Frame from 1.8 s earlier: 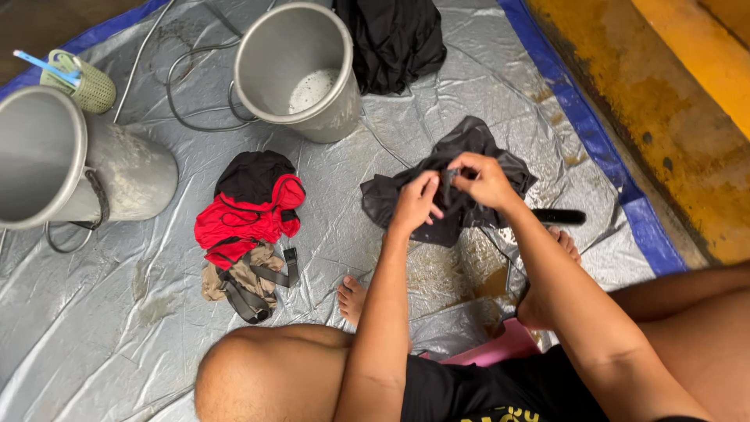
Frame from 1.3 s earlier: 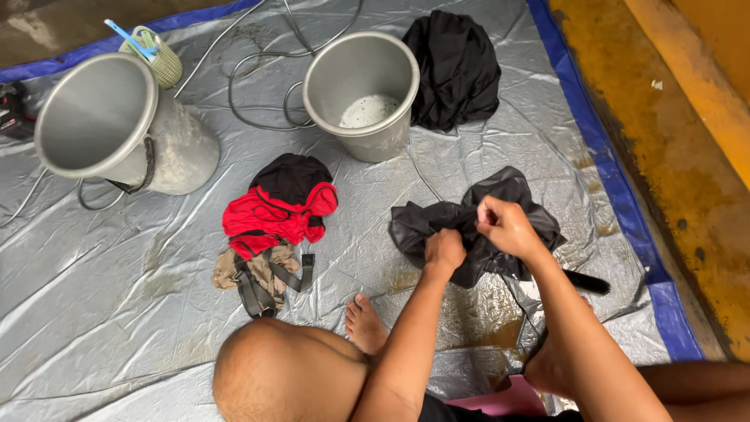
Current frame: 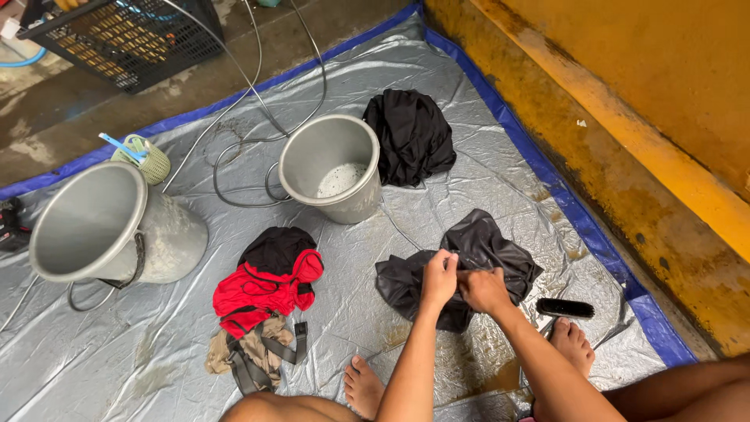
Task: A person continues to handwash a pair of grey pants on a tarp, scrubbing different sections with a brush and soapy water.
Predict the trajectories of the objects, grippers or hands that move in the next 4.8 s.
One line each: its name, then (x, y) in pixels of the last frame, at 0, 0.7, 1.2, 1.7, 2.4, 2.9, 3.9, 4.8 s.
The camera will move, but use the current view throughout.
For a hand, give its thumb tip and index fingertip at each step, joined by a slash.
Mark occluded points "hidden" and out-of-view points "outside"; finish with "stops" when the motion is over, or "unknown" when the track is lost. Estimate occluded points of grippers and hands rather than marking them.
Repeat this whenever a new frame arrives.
left hand: (458, 257)/(459, 261) (439, 286)/(439, 288) (437, 274)/(444, 271) (423, 270)/(425, 267) (432, 265)/(429, 264) (445, 279)/(451, 287) (437, 240)/(437, 240) (449, 282)/(460, 294)
right hand: (458, 293)/(461, 295) (448, 275)/(450, 272) (445, 281)/(454, 279) (441, 291)/(440, 287) (435, 308)/(442, 305) (463, 306)/(457, 294) (445, 267)/(458, 260) (470, 287)/(473, 293)

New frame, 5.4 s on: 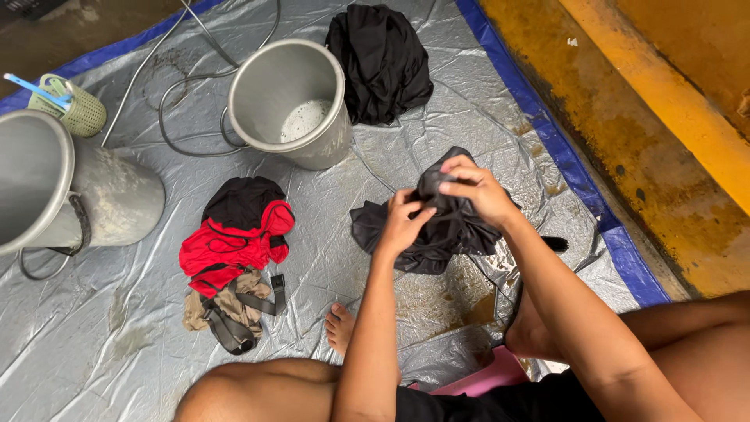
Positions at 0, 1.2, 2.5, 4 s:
left hand: (435, 218)/(431, 216) (423, 195)/(403, 187) (419, 257)/(406, 267) (395, 176)/(386, 161)
right hand: (439, 195)/(440, 193) (456, 168)/(457, 152) (441, 250)/(431, 214) (472, 170)/(472, 154)

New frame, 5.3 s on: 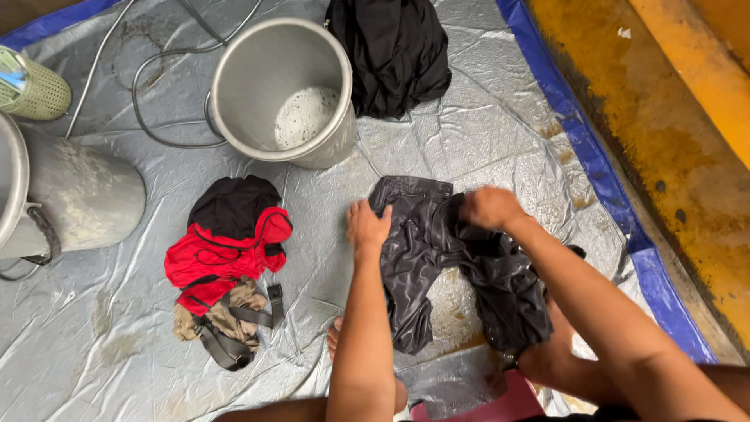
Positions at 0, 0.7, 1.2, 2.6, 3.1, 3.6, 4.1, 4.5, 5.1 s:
grey pants: (451, 249) (469, 270) (473, 263) (442, 193) (444, 213) (449, 229) (441, 224) (441, 214) (444, 210)
scrub brush: (574, 252) (574, 252) (574, 252) (547, 217) (411, 233) (412, 185) (400, 165) (402, 136) (435, 111)
left hand: (393, 209)/(369, 209) (446, 252)/(419, 241) (410, 227)/(416, 201) (430, 267)/(421, 238) (427, 269)/(413, 247) (435, 266)/(414, 237) (433, 265)/(413, 236) (431, 268)/(411, 238) (417, 229)/(394, 207)
right hand: (467, 222)/(472, 218) (475, 261)/(469, 229) (532, 226)/(524, 193) (552, 242)/(547, 222) (413, 254)/(388, 239) (406, 196)/(406, 187) (396, 170)/(417, 180) (403, 160)/(400, 138) (427, 131)/(432, 107)

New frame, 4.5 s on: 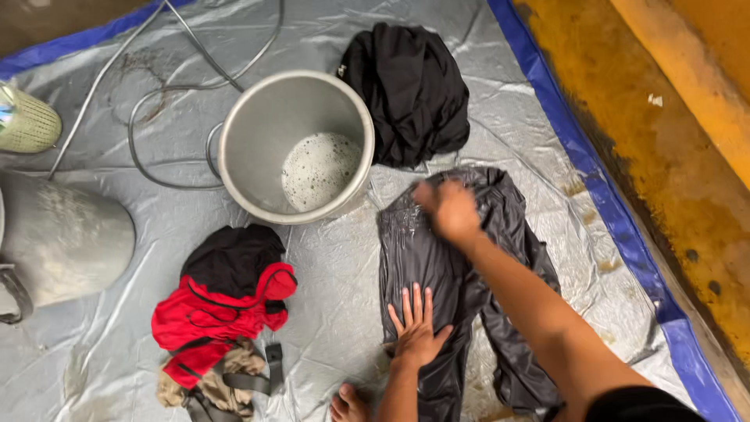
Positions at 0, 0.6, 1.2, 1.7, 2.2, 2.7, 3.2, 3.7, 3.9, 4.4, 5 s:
grey pants: (459, 275) (462, 272) (464, 281) (468, 282) (471, 287) (473, 281) (470, 274) (478, 257) (482, 254) (472, 264) (480, 242)
scrub brush: (429, 196) (463, 175) (462, 196) (495, 175) (465, 245) (466, 201) (468, 283) (487, 180) (445, 291) (451, 203) (459, 275)
left hand: (446, 336)/(424, 298) (432, 290)/(408, 261) (433, 290)/(408, 262) (434, 286)/(409, 255) (432, 289)/(410, 258) (434, 286)/(411, 255) (416, 248)/(401, 224) (445, 333)/(412, 298) (446, 338)/(409, 299) (447, 343)/(409, 300) (460, 309)/(428, 269)
right hand: (426, 218)/(425, 195) (454, 190)/(461, 166) (455, 193)/(473, 200) (492, 164)/(506, 188) (478, 246)/(460, 233) (485, 223)/(495, 205) (485, 300)/(457, 286) (491, 186)/(478, 165) (452, 228)/(446, 211) (442, 219)/(440, 191) (459, 292)/(441, 282)

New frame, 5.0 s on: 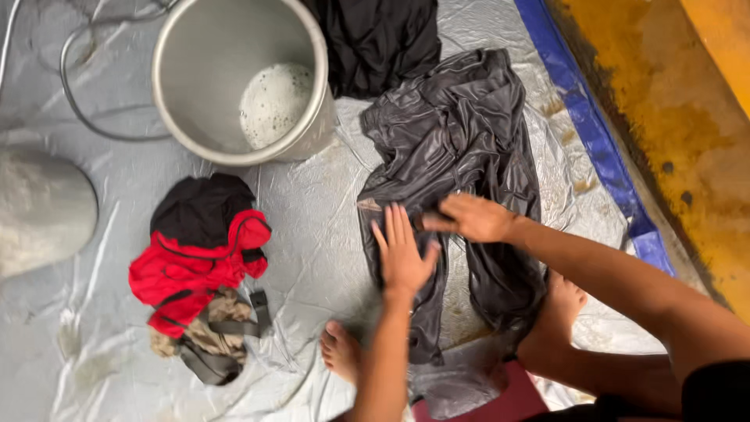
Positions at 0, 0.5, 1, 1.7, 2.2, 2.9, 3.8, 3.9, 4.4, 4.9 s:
grey pants: (455, 182) (444, 190) (424, 214) (424, 201) (422, 195) (434, 173) (446, 177) (437, 182) stops
scrub brush: (438, 219) (522, 145) (454, 226) (488, 152) (468, 135) (457, 236) (508, 122) (473, 160) (444, 194) (441, 165)
left hand: (439, 251)/(404, 215) (441, 251)/(435, 210) (409, 298)/(410, 287) (428, 256)/(402, 205) (437, 202)/(415, 171) (456, 306)/(457, 277) (452, 269)/(422, 237) (456, 274)/(429, 245) (454, 295)/(458, 256) (450, 259)/(427, 231)
right hand: (435, 234)/(417, 226) (511, 155)/(521, 125) (463, 202)/(466, 184) (478, 165)/(480, 151) (469, 158)/(457, 136) (448, 253)/(476, 252) (498, 160)/(499, 131) (470, 174)/(471, 177) (435, 197)/(432, 186) (438, 187)/(433, 159)

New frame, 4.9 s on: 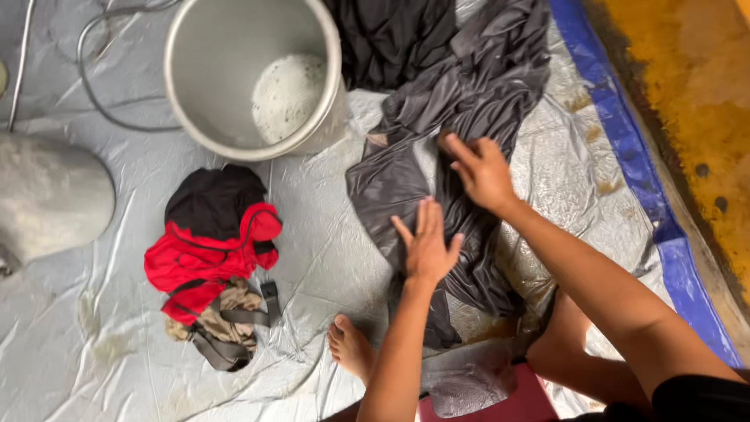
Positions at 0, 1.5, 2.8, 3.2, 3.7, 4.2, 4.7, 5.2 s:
grey pants: (445, 158) (458, 164) (463, 131) (460, 121) (461, 116) (457, 121) (457, 155) (443, 179)
scrub brush: (452, 144) (398, 245) (444, 168) (430, 188) (449, 130) (474, 149) (540, 135) (557, 133)
left hand: (462, 242)/(438, 213) (447, 270)/(433, 242) (406, 265)/(399, 249) (464, 282)/(463, 257) (453, 284)/(455, 242) (458, 278)/(468, 258) (428, 329)/(440, 322) (390, 345)/(388, 335)
right hand: (449, 167)/(444, 138) (406, 188)/(404, 168) (442, 190)/(447, 161) (435, 194)/(428, 176) (436, 145)/(422, 125) (472, 168)/(457, 154) (520, 136)/(547, 108) (472, 114)/(484, 100)

